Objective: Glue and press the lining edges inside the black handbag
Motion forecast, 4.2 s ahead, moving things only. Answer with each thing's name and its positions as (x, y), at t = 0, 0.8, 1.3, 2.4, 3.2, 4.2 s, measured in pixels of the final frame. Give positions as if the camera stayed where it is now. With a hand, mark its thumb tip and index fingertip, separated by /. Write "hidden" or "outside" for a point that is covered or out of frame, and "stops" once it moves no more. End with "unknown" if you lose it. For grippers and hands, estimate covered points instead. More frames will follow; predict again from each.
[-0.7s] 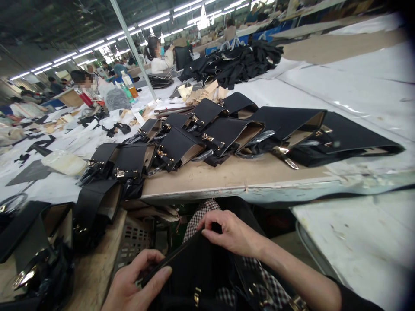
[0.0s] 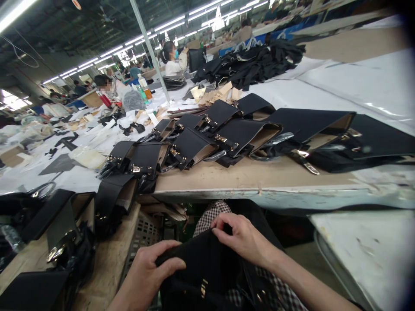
black handbag with gold zipper: (205, 273) (207, 272) (211, 267) (216, 277) (262, 310) (259, 275)
left hand: (182, 259)/(185, 253) (190, 244)/(189, 246) (199, 240)/(191, 249) (222, 250)/(215, 244) (205, 260)/(215, 254) (240, 240)/(238, 241)
right hand: (217, 230)/(219, 236) (220, 231)/(221, 236) (223, 230)/(227, 236) (227, 237)/(226, 230) outside/(301, 254) (295, 263)/(285, 257)

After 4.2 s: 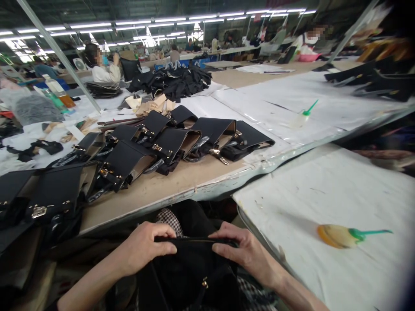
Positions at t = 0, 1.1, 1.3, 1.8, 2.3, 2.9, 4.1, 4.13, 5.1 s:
black handbag with gold zipper: (192, 275) (197, 283) (194, 283) (190, 280) (191, 281) (192, 284) (185, 284) (185, 285) (180, 309)
left hand: (175, 249)/(175, 249) (177, 254)/(176, 247) (176, 257)/(176, 247) (161, 260)/(163, 254) (162, 260)/(166, 255) (167, 257)/(168, 254) (155, 258)/(152, 267) (155, 258)/(153, 267) (147, 276)/(150, 266)
right hand: (214, 246)/(210, 243) (198, 255)/(209, 260) (183, 260)/(196, 257) (190, 257)/(195, 262) (174, 257)/(185, 256) (177, 260)/(184, 258) (170, 252)/(187, 253) (169, 252)/(187, 253) unknown

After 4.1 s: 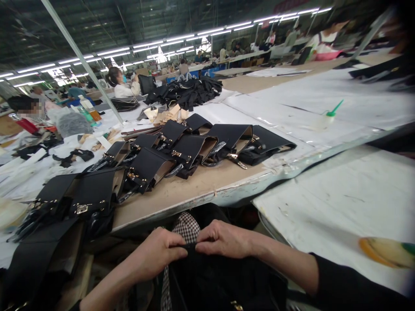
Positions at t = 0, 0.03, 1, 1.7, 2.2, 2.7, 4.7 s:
black handbag with gold zipper: (217, 282) (217, 282) (216, 304) (222, 304) (205, 297) (222, 289) (204, 267)
left hand: (185, 255)/(183, 264) (185, 255)/(184, 263) (182, 269)/(182, 261) (179, 308)/outside outside/(170, 302) unknown

